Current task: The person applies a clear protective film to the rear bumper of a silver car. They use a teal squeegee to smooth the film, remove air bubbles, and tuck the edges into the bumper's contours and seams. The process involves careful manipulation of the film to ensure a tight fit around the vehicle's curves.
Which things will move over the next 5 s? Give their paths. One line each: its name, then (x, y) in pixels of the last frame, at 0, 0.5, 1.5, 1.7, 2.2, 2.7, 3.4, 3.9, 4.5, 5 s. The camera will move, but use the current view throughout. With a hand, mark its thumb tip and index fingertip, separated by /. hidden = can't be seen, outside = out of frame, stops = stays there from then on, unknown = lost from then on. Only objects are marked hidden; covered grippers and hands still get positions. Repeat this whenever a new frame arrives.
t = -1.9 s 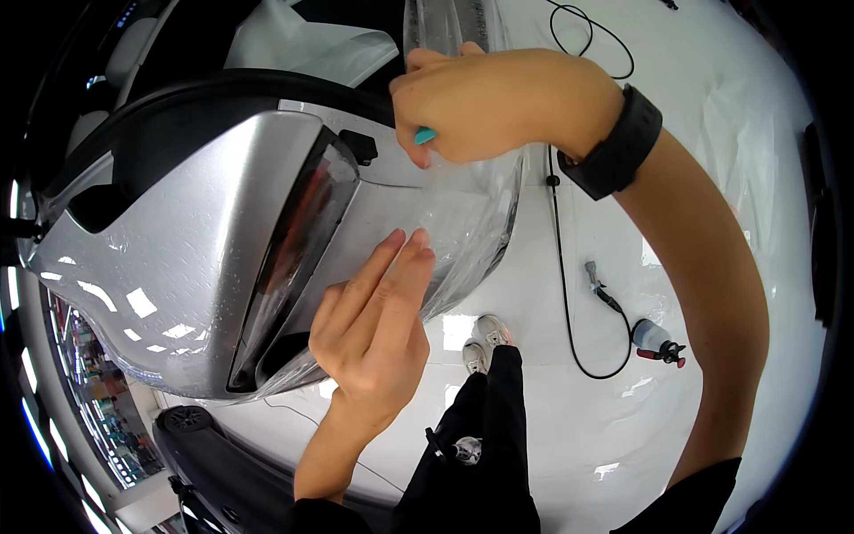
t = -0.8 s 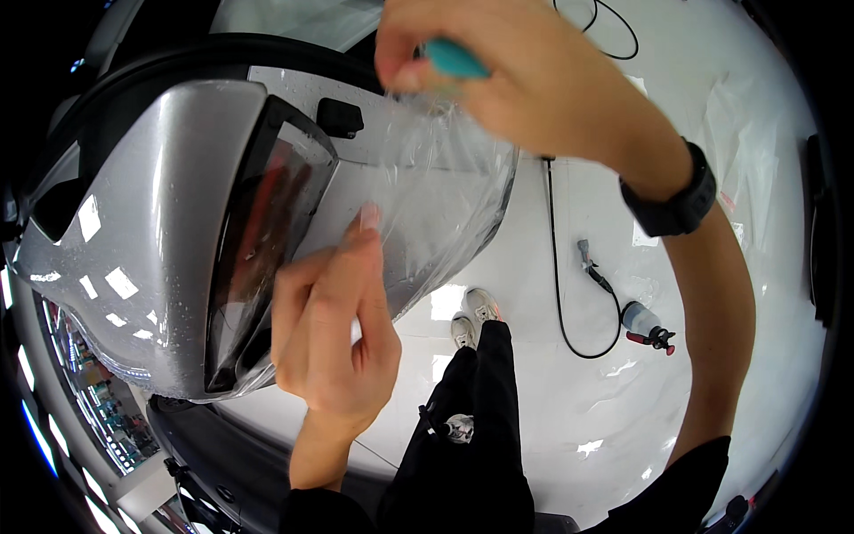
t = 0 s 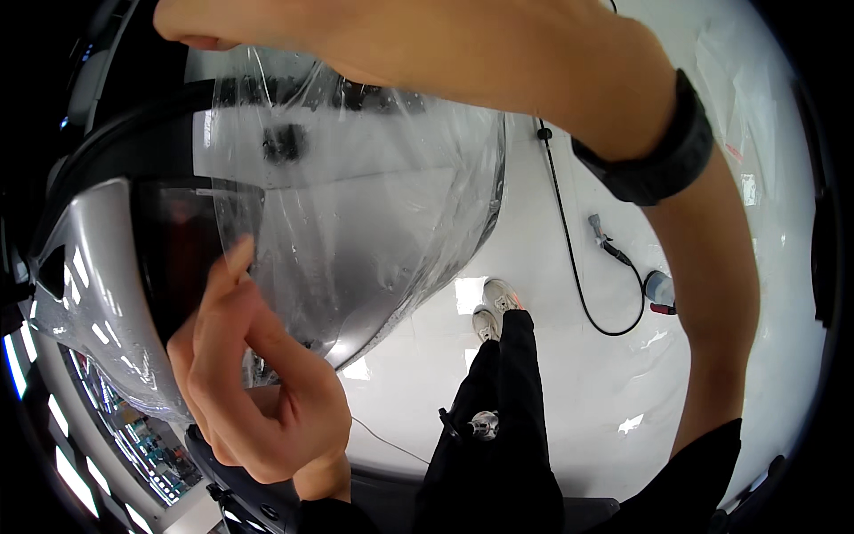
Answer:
teal squeegee: (482, 173) (516, 219) (504, 148) (498, 149) (500, 148) (503, 155) (476, 184) (465, 182) (476, 168) (456, 277)
clear protective film: (367, 200) (394, 216) (446, 152) (437, 152) (405, 139) (403, 121) (406, 132) (411, 133) (388, 162) (378, 172)
left hand: (237, 277)/(235, 273) (309, 249)/(233, 198) (319, 146)/(307, 83) (343, 30)/(304, 44) (290, 10)/(293, 33) outside/(365, 35) (419, 28)/(446, 108) (415, 19)/(452, 95) (410, 21)/(444, 100) (409, 34)/(432, 97)
right hand: (357, 40)/(329, 43) (497, 199)/(480, 178) (480, 142)/(478, 128) (471, 134)/(475, 141) (479, 133)/(479, 139) (481, 137)/(477, 126) (457, 176)/(458, 121) (446, 171)/(456, 104) (469, 156)/(494, 107) (449, 259)/(442, 245)

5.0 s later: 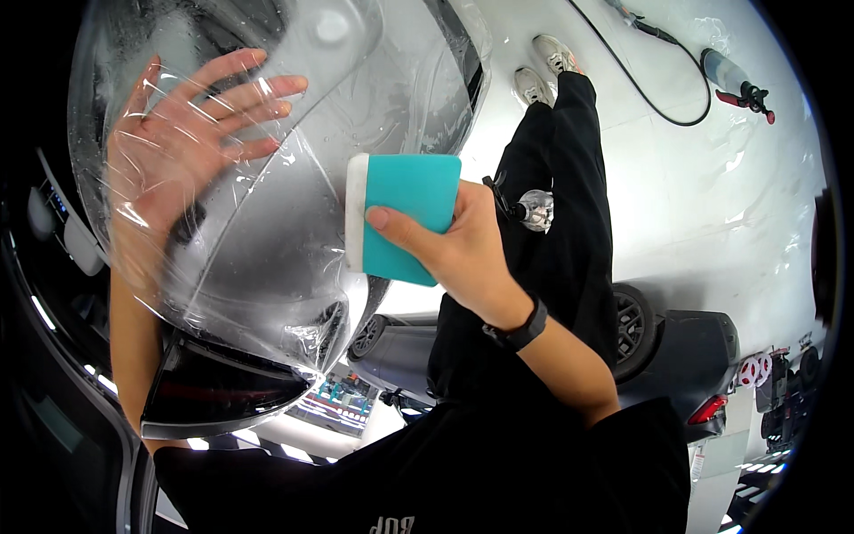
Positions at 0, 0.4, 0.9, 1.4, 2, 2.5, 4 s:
teal squeegee: (403, 218) (387, 201) (319, 114) (356, 189) (382, 162) (364, 143) (328, 223)
clear protective film: (267, 174) (267, 172) (268, 167) (271, 168) (284, 156) (279, 162) (277, 153)
left hand: (165, 62)/(258, 54) (150, 62)/(257, 48) (156, 60)/(255, 52) (162, 63)/(260, 54) (174, 83)/(247, 86) (172, 74)/(248, 72) (197, 70)/(259, 75)
right hand: (380, 210)/(375, 188) (359, 200)/(361, 185) (300, 121)/(302, 108) (339, 187)/(338, 173) (355, 153)/(349, 151) (346, 163)/(349, 153) (341, 230)/(329, 176)

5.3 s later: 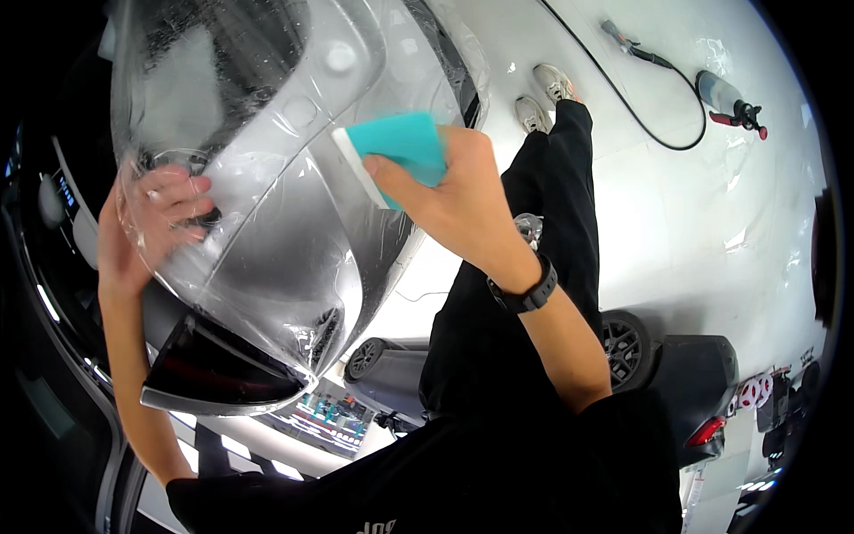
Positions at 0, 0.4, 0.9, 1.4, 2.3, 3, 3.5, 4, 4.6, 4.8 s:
teal squeegee: (390, 158) (355, 185) (401, 236) (415, 263) (381, 287) (369, 261) (371, 264) (386, 249) (365, 246) (374, 250)
clear protective film: (294, 174) (295, 184) (336, 185) stops
left hand: (132, 155)/(194, 163) (113, 208)/(134, 237) (81, 250)/(83, 208) (429, 317)/(409, 299) (419, 290)/(400, 284) (421, 289)/(403, 282) (425, 289)/(405, 279) (428, 282)/(408, 271) stops
right hand: (376, 163)/(367, 147) (341, 183)/(350, 185) (371, 228)/(370, 214) (420, 257)/(383, 248) (389, 280)/(356, 288) (384, 252)/(342, 265) (381, 253)/(344, 268) (391, 234)/(351, 251) (377, 237)/(341, 254) (385, 238)/(346, 259)

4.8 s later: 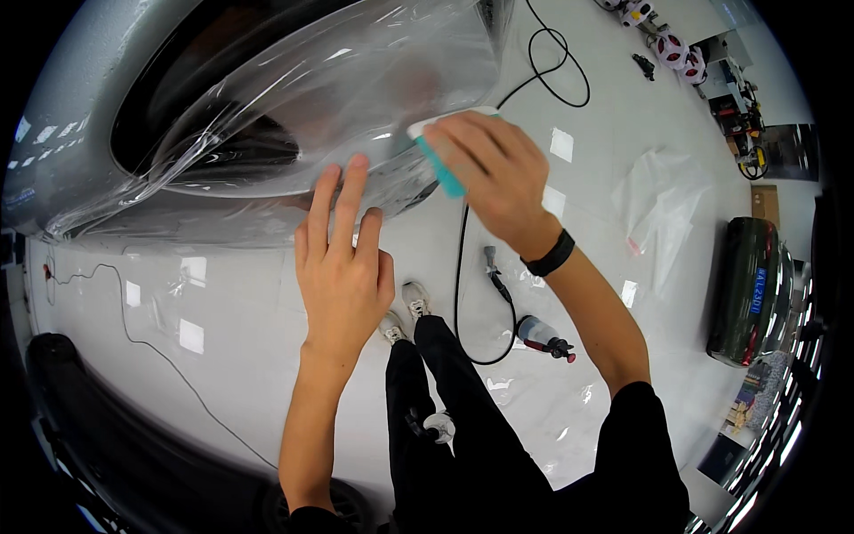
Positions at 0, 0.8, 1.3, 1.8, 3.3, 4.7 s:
teal squeegee: (446, 152) (395, 172) (465, 145) (399, 154) (598, 103) (565, 71)
left hand: (360, 250)/(373, 221) (354, 246)/(362, 213) (359, 248)/(370, 214) (342, 249)/(356, 206) (347, 238)/(357, 193) (350, 247)/(357, 200)
right hand: (448, 159)/(433, 128) (387, 176)/(377, 154) (458, 151)/(442, 128) (367, 165)/(405, 142) (566, 89)/(579, 102) (532, 77)/(545, 86)

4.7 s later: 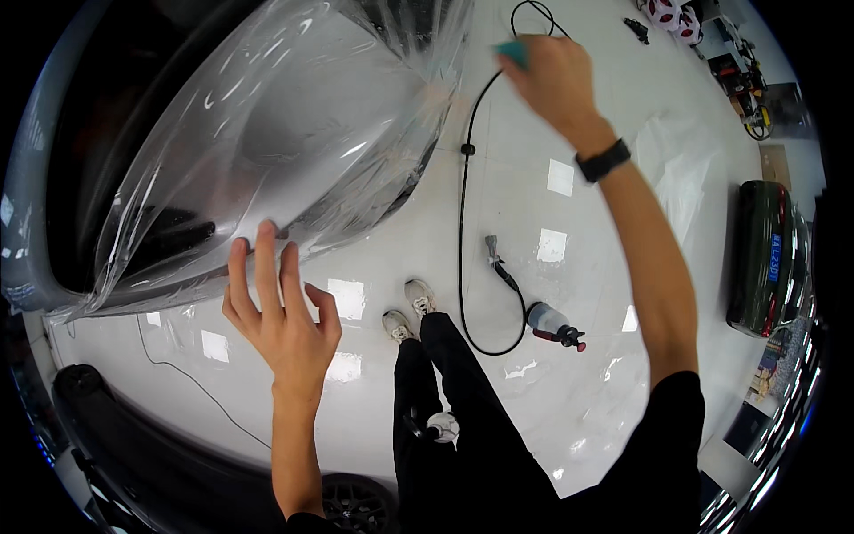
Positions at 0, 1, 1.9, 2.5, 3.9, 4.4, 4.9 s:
teal squeegee: (512, 55) (396, 193) (328, 60) (280, 180) (275, 201) (302, 89) (322, 151)
clear protective film: (307, 147) (267, 158) (259, 159) (241, 179) (210, 184) (216, 207) (218, 214)
left hand: (294, 293)/(289, 251) (100, 280)/(86, 277) (102, 260)/(95, 265) (125, 250)/(107, 282) (231, 290)/(235, 281) (233, 281)/(237, 281) (234, 277)/(232, 266)
right hand: (471, 70)/(492, 77) (376, 191)/(363, 173) (298, 81)/(198, 58) (260, 165)/(171, 158) (285, 182)/(202, 166) (304, 178)/(242, 158) (299, 178)/(239, 159)

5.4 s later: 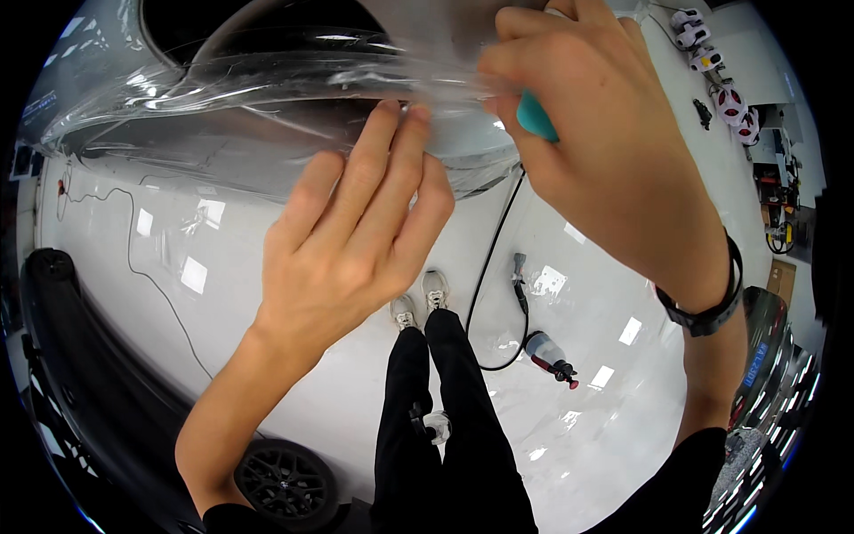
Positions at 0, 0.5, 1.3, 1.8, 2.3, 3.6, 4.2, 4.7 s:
teal squeegee: (538, 116) (553, 117) (527, 117) (613, 116) (518, 149) (472, 84) (454, 90) (465, 156)
clear protective film: (367, 93) (369, 100) (370, 101) (384, 100) stops
left hand: (381, 188)/(405, 169) (371, 197)/(399, 166) (387, 170)/(410, 157) (373, 177)/(393, 165) (346, 230)/(364, 207) (365, 231)/(362, 222) (359, 233)/(352, 223) (353, 229)/(348, 223)
right hand: (561, 142)/(513, 80) (551, 134)/(503, 76) (538, 118)/(495, 60) (590, 140)/(567, 69) (534, 159)/(506, 129) (455, 88)/(485, 76) (451, 104)/(486, 82) (444, 113)/(461, 120)

